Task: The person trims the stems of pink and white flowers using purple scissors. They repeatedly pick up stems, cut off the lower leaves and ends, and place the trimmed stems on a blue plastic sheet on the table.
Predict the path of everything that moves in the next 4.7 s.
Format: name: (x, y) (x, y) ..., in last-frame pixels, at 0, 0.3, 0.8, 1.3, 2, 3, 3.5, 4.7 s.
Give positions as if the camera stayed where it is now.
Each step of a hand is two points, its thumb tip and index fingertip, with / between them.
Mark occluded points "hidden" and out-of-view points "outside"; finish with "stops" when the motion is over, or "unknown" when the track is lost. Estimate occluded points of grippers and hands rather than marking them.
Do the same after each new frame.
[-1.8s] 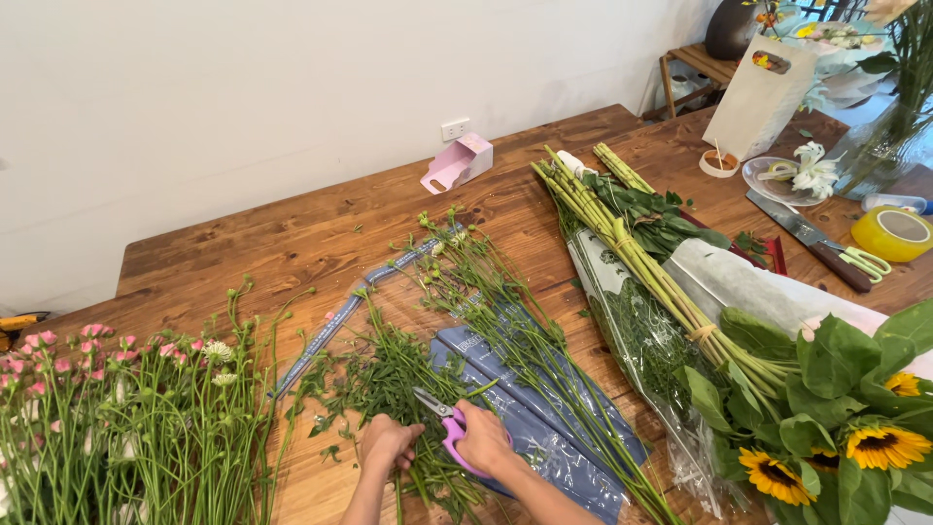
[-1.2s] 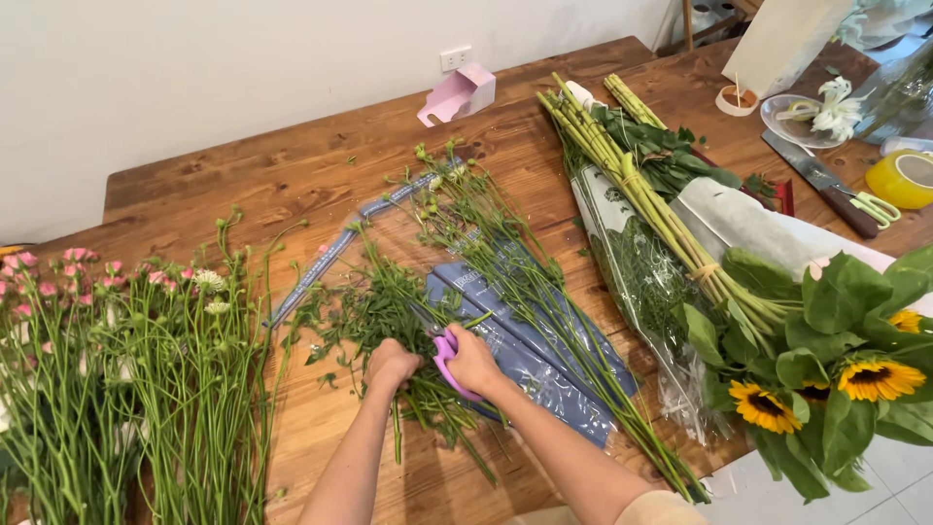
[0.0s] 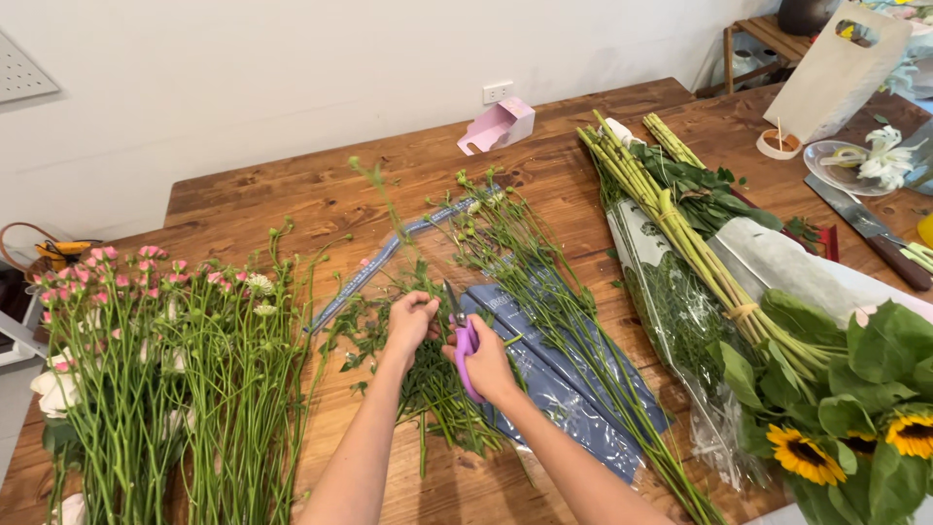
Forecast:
purple-handled scissors: (464, 340) (466, 332) (458, 305) (453, 263) (455, 247) (456, 296) (454, 296) (476, 318)
long green stem with round buds: (432, 299) (436, 284) (426, 262) (419, 260) (434, 257) (436, 315) (438, 309) (448, 336)
left hand: (435, 302)/(438, 303) (437, 284)/(434, 285) (420, 241)/(417, 241) (398, 251)/(380, 246) (427, 250)/(432, 250) (437, 307)/(440, 313) (433, 303)/(434, 312) (444, 322)/(441, 325)
right hand: (440, 351)/(450, 330) (444, 346)/(451, 328) (426, 312)/(439, 296) (426, 273)/(437, 259) (431, 256)/(443, 242) (432, 320)/(442, 299) (436, 325)/(448, 303) (445, 341)/(456, 319)

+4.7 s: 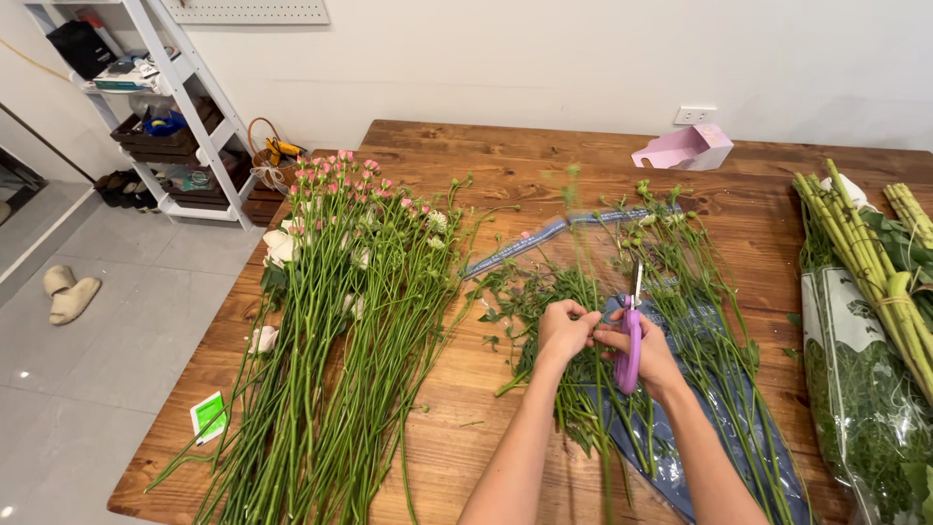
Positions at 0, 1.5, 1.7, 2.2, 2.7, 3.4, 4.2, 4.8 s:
purple-handled scissors: (631, 327) (685, 346) (678, 346) (668, 345) (655, 319) (661, 295) (651, 291) (659, 220)
long green stem with round buds: (595, 332) (576, 333) (585, 330) (596, 337) (608, 330) (626, 310) (619, 300) (608, 286)
left hand: (596, 318)/(591, 320) (572, 322)/(576, 323) (583, 331)/(589, 326) (594, 333)/(596, 332) (602, 341)/(607, 341) (597, 297)/(600, 285) (611, 206)/(603, 173) (626, 217)/(624, 206)
right hand: (593, 336)/(608, 319) (647, 341)/(661, 341) (642, 341)/(655, 343) (627, 345)/(641, 342) (615, 323)/(631, 310) (619, 301)/(638, 285) (612, 305)/(626, 284) (606, 226)/(632, 215)

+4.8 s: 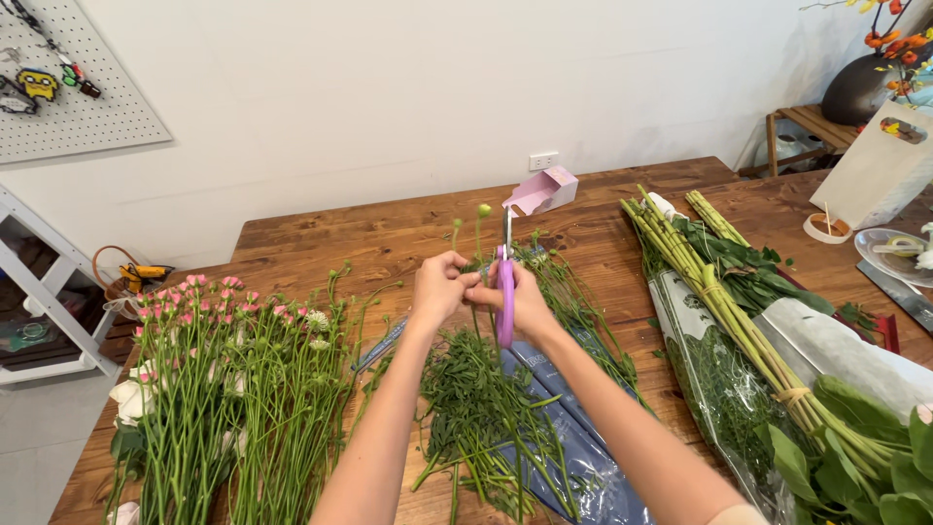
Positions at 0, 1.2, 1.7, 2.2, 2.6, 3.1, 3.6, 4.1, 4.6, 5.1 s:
purple-handled scissors: (506, 277) (478, 253) (485, 253) (507, 271) (510, 297) (508, 298) (522, 361) (509, 399) (387, 392) (309, 467)
long green stem with round buds: (483, 347) (499, 352) (491, 349) (503, 362) (508, 377) (506, 396) (501, 409) (492, 427) (353, 424) (285, 453)
left hand: (482, 279)/(478, 270) (462, 269)/(454, 267) (469, 267)/(467, 266) (453, 286)/(449, 273) (482, 302)/(478, 298) (503, 364)/(498, 362) (492, 399)/(494, 399) (489, 408)/(483, 405) (360, 386)/(361, 386) (250, 447)/(234, 432)
right hand: (462, 295)/(484, 277) (459, 272)/(467, 259) (463, 280)/(471, 261) (472, 295)/(488, 276) (478, 317)/(494, 297) (475, 310)/(495, 294) (489, 370)/(505, 360) (480, 408)/(494, 401) (353, 408)/(369, 395) (281, 483)/(297, 468)

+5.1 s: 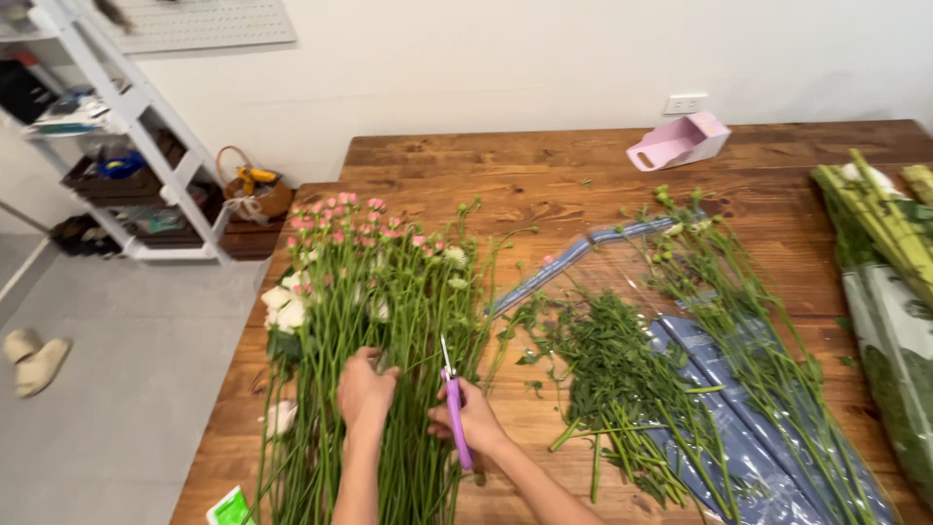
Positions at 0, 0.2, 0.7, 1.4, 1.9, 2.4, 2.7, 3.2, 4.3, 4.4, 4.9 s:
purple-handled scissors: (453, 401) (508, 383) (695, 365) (798, 389) (774, 396) (752, 399) (759, 397) (840, 387) (705, 357) (696, 363) (759, 360)
long green stem with round buds: (432, 384) (454, 365) hidden hidden hidden hidden hidden hidden hidden hidden hidden
bunch of leafy green stems with white buds: (751, 332) (751, 332) (751, 332) (776, 357) (773, 356) (754, 357) (751, 358) (783, 359) (722, 353) (710, 350) (727, 337)
left hand: (396, 370)/(380, 352) (460, 346)/(462, 359) (663, 367)/(661, 366) (790, 427)/(761, 426) (756, 444)/(750, 430) (732, 430)/(727, 421) (726, 403)/(720, 399) (778, 357)/(776, 355) (718, 391)/(724, 392) (713, 384)/(730, 393) (730, 390)/(721, 397)
right hand: (427, 411)/(442, 399) (481, 386)/(497, 379) (674, 368)/(685, 360) (769, 403)/(773, 389) (753, 409)/(763, 399) (748, 407)/(744, 392) (742, 409)/(746, 394) (797, 384)/(816, 395) (717, 364)/(714, 366) (709, 374)/(709, 368) (760, 375)/(747, 357)

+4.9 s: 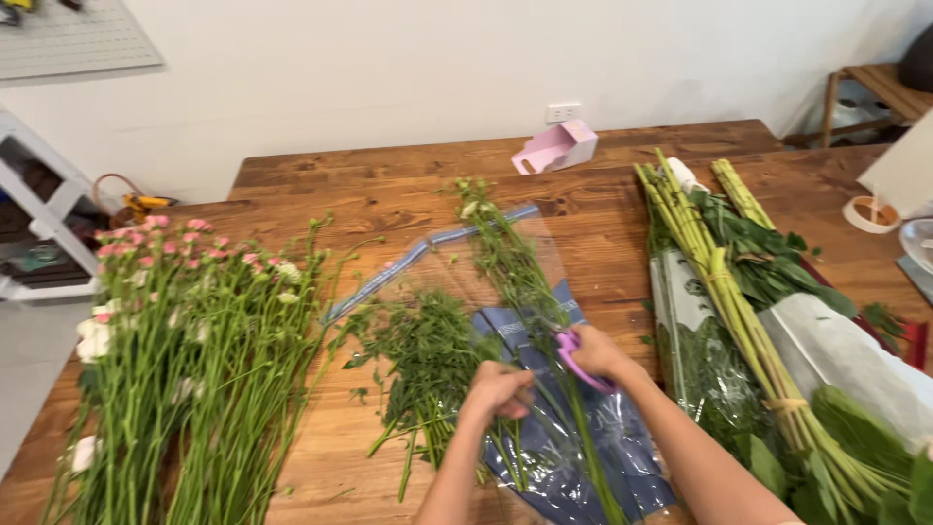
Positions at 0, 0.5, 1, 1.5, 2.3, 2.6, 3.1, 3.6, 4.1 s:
purple-handled scissors: (569, 347) (532, 323) (513, 325) (560, 342) (587, 317) (582, 349) (553, 363) (585, 457) (580, 475)
bunch of leafy green stems with white buds: (545, 328) (534, 326) (504, 330) (486, 334) (550, 298) (552, 300) (550, 313) stops
thin branching green stem with small buds: hidden hidden hidden hidden (504, 319) (507, 336) (510, 340) (511, 349) (497, 357)
left hand: (530, 378)/(529, 385) (534, 355)/(533, 347) (501, 334)/(504, 327) (498, 346)/(476, 358) (525, 327)/(493, 317) (523, 366)/(514, 361) (540, 388)/(531, 382) (536, 396)/(535, 386) (524, 396)/(521, 388)
right hand: (567, 361)/(561, 345) (536, 342)/(527, 324) (510, 348)/(506, 323) (536, 357)/(549, 347) (561, 332)/(573, 320) (553, 355)/(568, 348) (527, 359)/(537, 367) (566, 427)/(566, 467) (566, 430)/(557, 487)

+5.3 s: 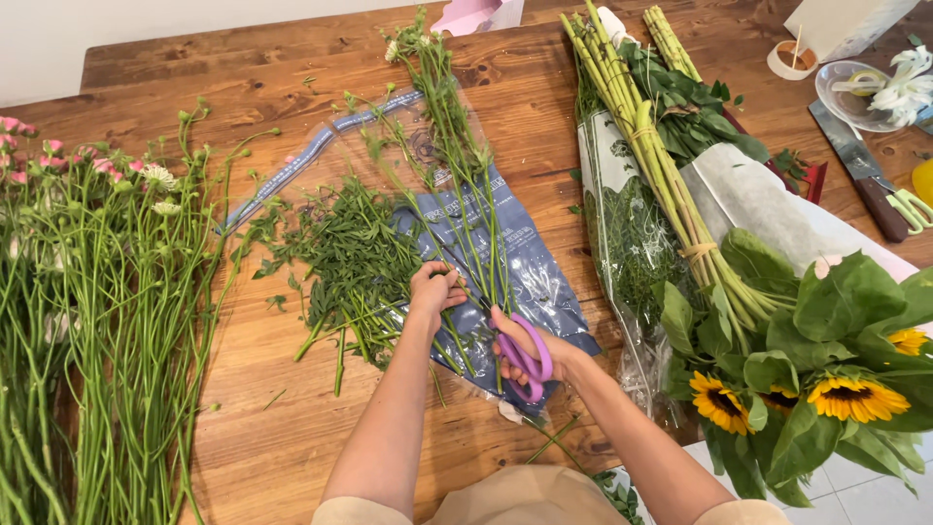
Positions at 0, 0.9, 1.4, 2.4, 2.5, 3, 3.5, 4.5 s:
purple-handled scissors: (512, 338) (393, 198) (292, 238) (383, 229) (380, 228) (368, 235) (380, 246) (348, 254)
thin branching green stem with small buds: (423, 241) (378, 215) (257, 267) (345, 241) (341, 240) (338, 229) (321, 218) (295, 211)
left hand: (454, 271)/(453, 268) (394, 267)/(389, 263) (242, 207)/(253, 208) (339, 242)/(340, 242) (336, 244)/(338, 247) (283, 188)/(307, 191) (290, 180)/(292, 170) (286, 187)/(296, 185)
right hand: (492, 306)/(493, 353) (365, 209)/(381, 196) (253, 269)/(274, 246) (348, 233)/(369, 226) (347, 235)/(367, 226) (329, 256)/(349, 238) (345, 259)/(362, 246) (342, 209)/(327, 256)

